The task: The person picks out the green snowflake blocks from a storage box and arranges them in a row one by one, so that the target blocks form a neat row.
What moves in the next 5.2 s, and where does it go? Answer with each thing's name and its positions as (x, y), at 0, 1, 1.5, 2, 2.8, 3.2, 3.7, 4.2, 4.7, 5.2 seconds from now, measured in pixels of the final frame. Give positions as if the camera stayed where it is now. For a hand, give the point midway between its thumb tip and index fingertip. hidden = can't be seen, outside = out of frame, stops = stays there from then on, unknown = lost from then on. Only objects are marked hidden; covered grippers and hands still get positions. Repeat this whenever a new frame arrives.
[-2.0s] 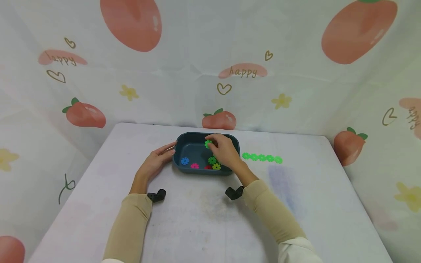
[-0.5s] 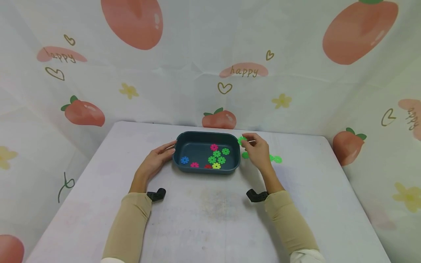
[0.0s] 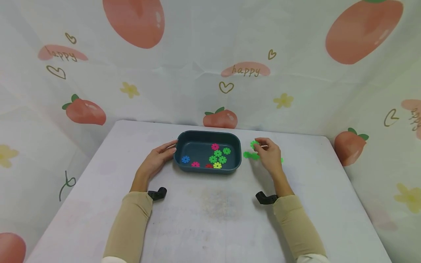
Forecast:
green snowflake block: (255, 145) (278, 152) (287, 156) (287, 158) stops
right hand: (253, 142) (279, 149) (289, 154) (290, 157) (290, 150) (284, 142) (272, 139) (258, 139) (245, 141) (230, 142)

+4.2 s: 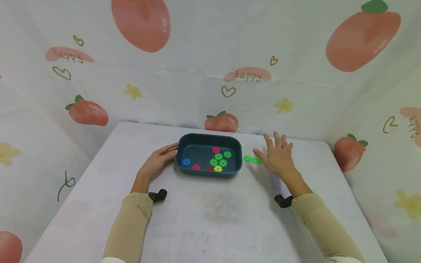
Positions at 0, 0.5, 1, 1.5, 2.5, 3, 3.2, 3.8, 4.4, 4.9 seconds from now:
right hand: (259, 142) (246, 144) (231, 145) (218, 147) (208, 156) (208, 158) (208, 159) (208, 162) (206, 160) (209, 155)

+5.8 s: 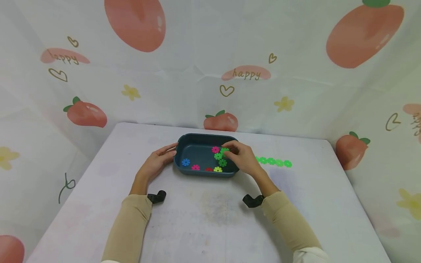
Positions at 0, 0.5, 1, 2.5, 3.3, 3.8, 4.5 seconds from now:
green snowflake block: (225, 152) (232, 149) (244, 148) (284, 154) (298, 161) (297, 164) (295, 164)
right hand: (221, 151) (230, 147) (244, 146) (284, 152) (299, 159) (298, 162) (299, 157)

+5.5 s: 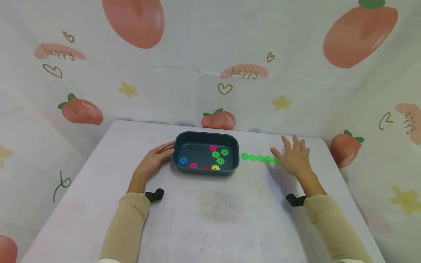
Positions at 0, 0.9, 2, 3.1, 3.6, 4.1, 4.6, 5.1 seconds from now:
right hand: (277, 143) (259, 140) (231, 144) (206, 149) (204, 149) (206, 150) (204, 157) (204, 158)

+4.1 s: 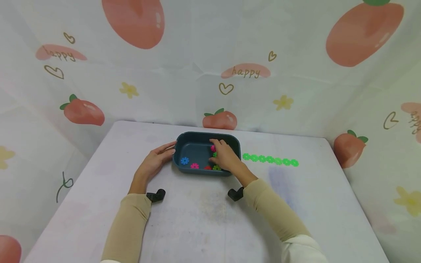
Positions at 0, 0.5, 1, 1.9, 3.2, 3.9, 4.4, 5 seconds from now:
green snowflake block: (215, 154) (211, 160) (210, 158) (227, 150) (256, 151) (270, 153) (284, 154) (296, 158)
right hand: (207, 151) (205, 157) (205, 158) (222, 148) (254, 149) (270, 150) (284, 151) (298, 155)

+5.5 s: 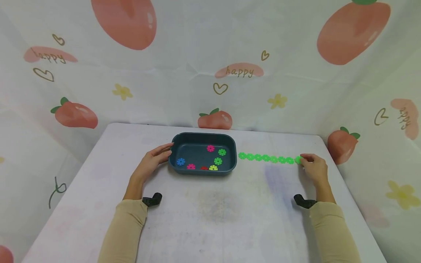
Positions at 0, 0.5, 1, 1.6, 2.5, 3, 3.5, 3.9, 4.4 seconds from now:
right hand: (301, 158) (299, 159) (296, 150) (288, 136) (259, 133) (246, 135) (233, 140) (222, 142) (210, 146)

